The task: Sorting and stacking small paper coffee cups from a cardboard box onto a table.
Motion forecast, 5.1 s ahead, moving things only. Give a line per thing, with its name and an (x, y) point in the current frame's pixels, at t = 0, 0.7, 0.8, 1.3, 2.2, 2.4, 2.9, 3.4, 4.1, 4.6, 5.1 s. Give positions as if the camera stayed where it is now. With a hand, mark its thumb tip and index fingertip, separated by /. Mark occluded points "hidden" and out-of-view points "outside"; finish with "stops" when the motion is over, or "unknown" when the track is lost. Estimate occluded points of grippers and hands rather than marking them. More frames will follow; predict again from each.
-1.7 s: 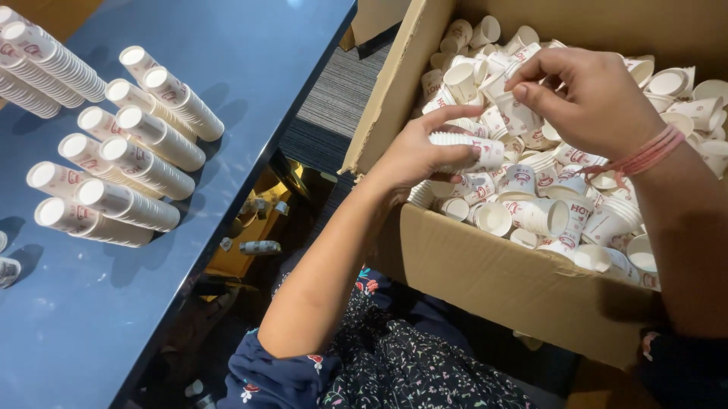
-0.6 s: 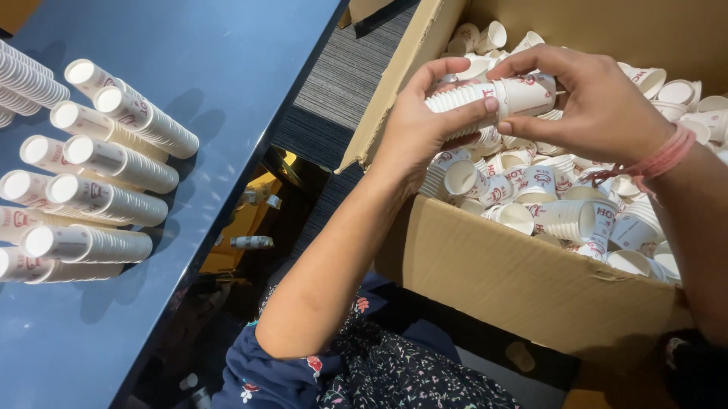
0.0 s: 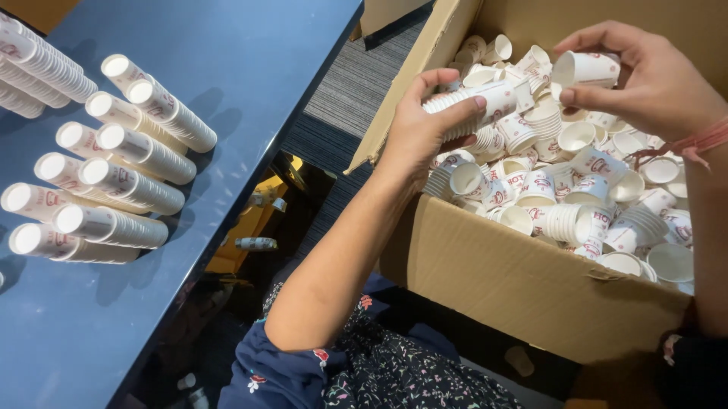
stack of paper cups: (472, 107) (483, 129) (484, 130) (481, 131) (490, 129) (481, 116) (470, 136) (462, 143) (479, 136) (477, 146) (480, 146)
small white paper cup: (586, 72) (549, 128) (552, 127) (554, 119) (524, 124) (507, 106) (495, 128) (499, 129) (505, 131) (502, 143) hidden
paper cup printed HOT: hidden hidden hidden hidden hidden hidden hidden hidden hidden (555, 135) (534, 146)
left hand: (482, 104)/(461, 76) (491, 125)/(476, 103) (490, 134)/(474, 110) (489, 136)/(470, 114) (506, 132)/(485, 107) (492, 121)/(466, 101) (479, 139)/(457, 124) (486, 152)/(468, 128) (485, 141)/(463, 124) (488, 154)/(467, 134) (494, 160)/(469, 133)
right hand: (566, 104)/(562, 62) (528, 153)/(522, 107) (538, 154)/(527, 111) (535, 145)/(527, 99) (540, 146)/(499, 95) (529, 150)/(506, 105) (506, 178)/(507, 145) (514, 158)/(483, 117) (509, 213)/(488, 182) (562, 165)/(551, 114) (540, 178)/(528, 128)

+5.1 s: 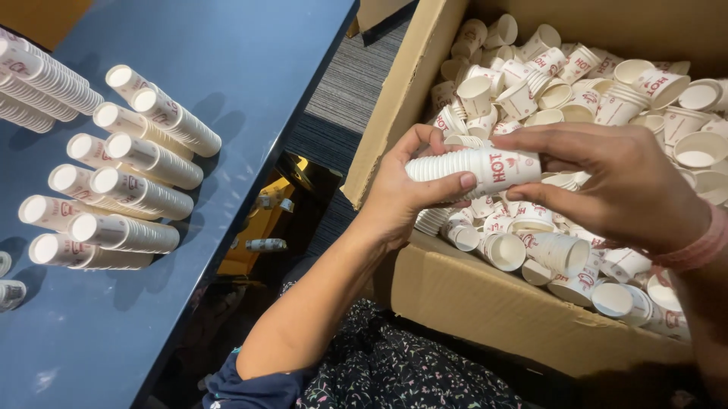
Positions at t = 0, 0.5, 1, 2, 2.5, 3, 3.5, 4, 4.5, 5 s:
stack of paper cups: (453, 168) (463, 158) (468, 160) (452, 166) (448, 166) (462, 176) (460, 183) (444, 167) (447, 179) (456, 181)
paper cup printed HOT: (508, 168) (504, 157) (500, 153) (484, 158) (482, 158) (494, 167) hidden hidden hidden hidden
paper cup printed HOT: hidden hidden hidden (551, 132) (536, 146) (513, 157) hidden hidden hidden hidden
small white paper cup: hidden hidden hidden hidden hidden hidden hidden (491, 243) (499, 174) (521, 155)
left hand: (467, 183)/(442, 153) (471, 165)/(447, 139) (463, 165)/(438, 147) (447, 173)/(426, 154) (446, 171)/(424, 151) (461, 183)/(457, 161) (461, 163)/(476, 156) (438, 143)/(456, 144) (430, 149)/(465, 154) (448, 157)/(481, 165)
right hand: (515, 201)/(502, 149) (517, 183)/(495, 130) (513, 240)/(513, 200) (578, 134)/(567, 130) (550, 160)/(545, 138) (516, 177)/(516, 156) (481, 180)/(469, 126) (491, 228)/(477, 222) (527, 172)/(539, 164) (552, 143)/(560, 150)

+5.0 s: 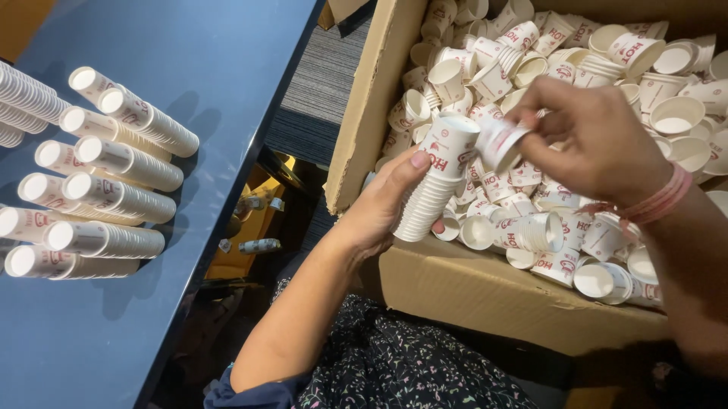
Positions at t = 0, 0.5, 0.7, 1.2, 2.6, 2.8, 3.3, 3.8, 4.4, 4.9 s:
stack of paper cups: (436, 176) (451, 190) (439, 176) (436, 170) (408, 153) (409, 154) (409, 155) (433, 167) (441, 174) (442, 190)
small white paper cup: (502, 143) (521, 107) (489, 115) (452, 129) hidden hidden hidden hidden hidden hidden
paper cup printed HOT: hidden hidden hidden hidden hidden (442, 225) (451, 214) (498, 138) (498, 132) (487, 173)
left hand: (425, 154)/(461, 157) (448, 169)/(468, 176) (437, 158)/(458, 160) (429, 152)/(455, 165) (410, 138)/(429, 135) (398, 132)/(420, 131) (406, 136)/(424, 132) (428, 150)/(446, 145) (449, 174)/(461, 168) (466, 197)/(472, 173)
right hand: (531, 130)/(540, 136) (546, 121)/(519, 74) (504, 150)/(474, 105) (479, 164)/(463, 78) (492, 133)/(468, 100) (470, 224)/(438, 194) (461, 244)/(448, 222) (493, 158)/(497, 122) (507, 149)/(487, 119) (495, 193)/(471, 167)

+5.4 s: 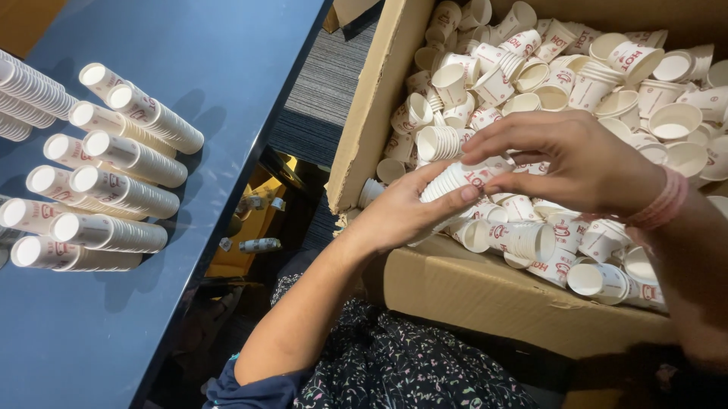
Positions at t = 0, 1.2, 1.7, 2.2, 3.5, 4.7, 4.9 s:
stack of paper cups: (449, 185) (442, 162) (451, 177) (461, 153) (52, 321) (49, 314) (46, 316)
paper cup with red coffee logo: hidden (528, 100) (488, 163) (599, 81) hidden hidden hidden
left hand: (475, 199)/(474, 169) (446, 168)/(450, 159) (469, 197)/(460, 163) (470, 188)/(457, 140) (76, 313)/(19, 333) (101, 322)/(22, 311) (93, 328)/(12, 319)
right hand: (494, 187)/(473, 162) (530, 112)/(539, 67) (483, 187)/(465, 151) (575, 102)/(576, 58) (515, 155)/(490, 132) (374, 331)/(341, 293) (246, 301)/(213, 264)

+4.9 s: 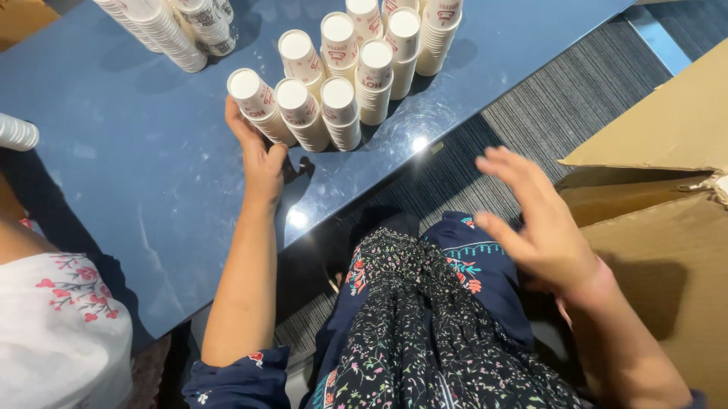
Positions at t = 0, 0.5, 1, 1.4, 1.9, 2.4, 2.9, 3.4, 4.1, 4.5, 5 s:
stack of paper cups: (260, 107) (253, 120) (263, 120) (255, 121) (261, 119) (259, 117) (260, 113) (253, 118) (258, 115) (269, 105) (315, 95)
cluster of upside-down paper cup stacks: (364, 68) (364, 67) (361, 71) (356, 80) (353, 87) (352, 87) (349, 88) (339, 92) (339, 97) (341, 91) (374, 94)
left hand: (284, 145)/(235, 90) (257, 147)/(219, 91) (264, 138)/(260, 96) (260, 139)/(261, 100) (235, 131)/(262, 92) (216, 126)/(249, 81) (213, 120)/(250, 75) (198, 111)/(237, 71) (203, 86)/(271, 55) (212, 67)/(285, 44) (254, 96)/(210, 73)
right hand: (486, 211)/(492, 157) outside outside/(381, 3) (438, 17)/(388, 11) (435, 45)/(402, 18) (466, 39)/(426, 6) (456, 41)/(415, 22) (450, 48)/(409, 33) (426, 56)/(396, 39) (448, 57)/(415, 33) (552, 264)/(559, 246)

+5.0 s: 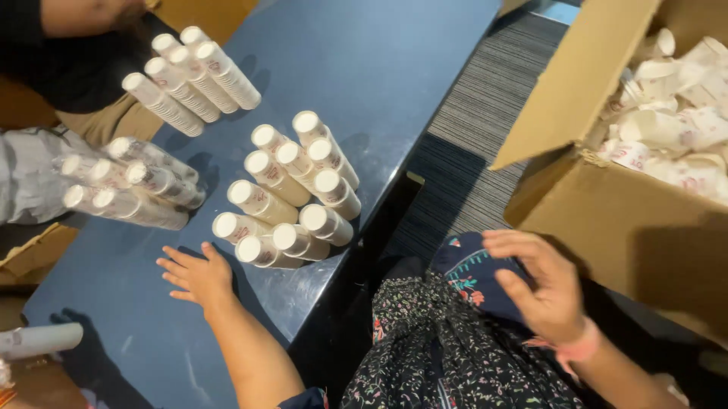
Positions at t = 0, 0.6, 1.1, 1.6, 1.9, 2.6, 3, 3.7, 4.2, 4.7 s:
short stack of paper cups: hidden (626, 130) (679, 122) (696, 175) (713, 172) outside hidden hidden hidden hidden
paper cup with red coffee logo: hidden hidden hidden hidden hidden (689, 154) (715, 160) (709, 142) (694, 160) (693, 113)
left hand: (203, 247)/(159, 252) (252, 294)/(214, 285) (480, 273)/(480, 266) (657, 173)/(651, 95) (654, 182)/(634, 98) (663, 168)/(654, 99) (686, 162)/(685, 88) (680, 159)/(707, 96) (661, 164)/(703, 114) (674, 131)/(680, 85)
right hand: (500, 268)/(496, 250) (673, 159)/(669, 124) (660, 140)/(699, 80) (697, 196)/(707, 147) outside/(717, 144) outside (726, 181)/(704, 136) (710, 200)/(714, 182) outside outside

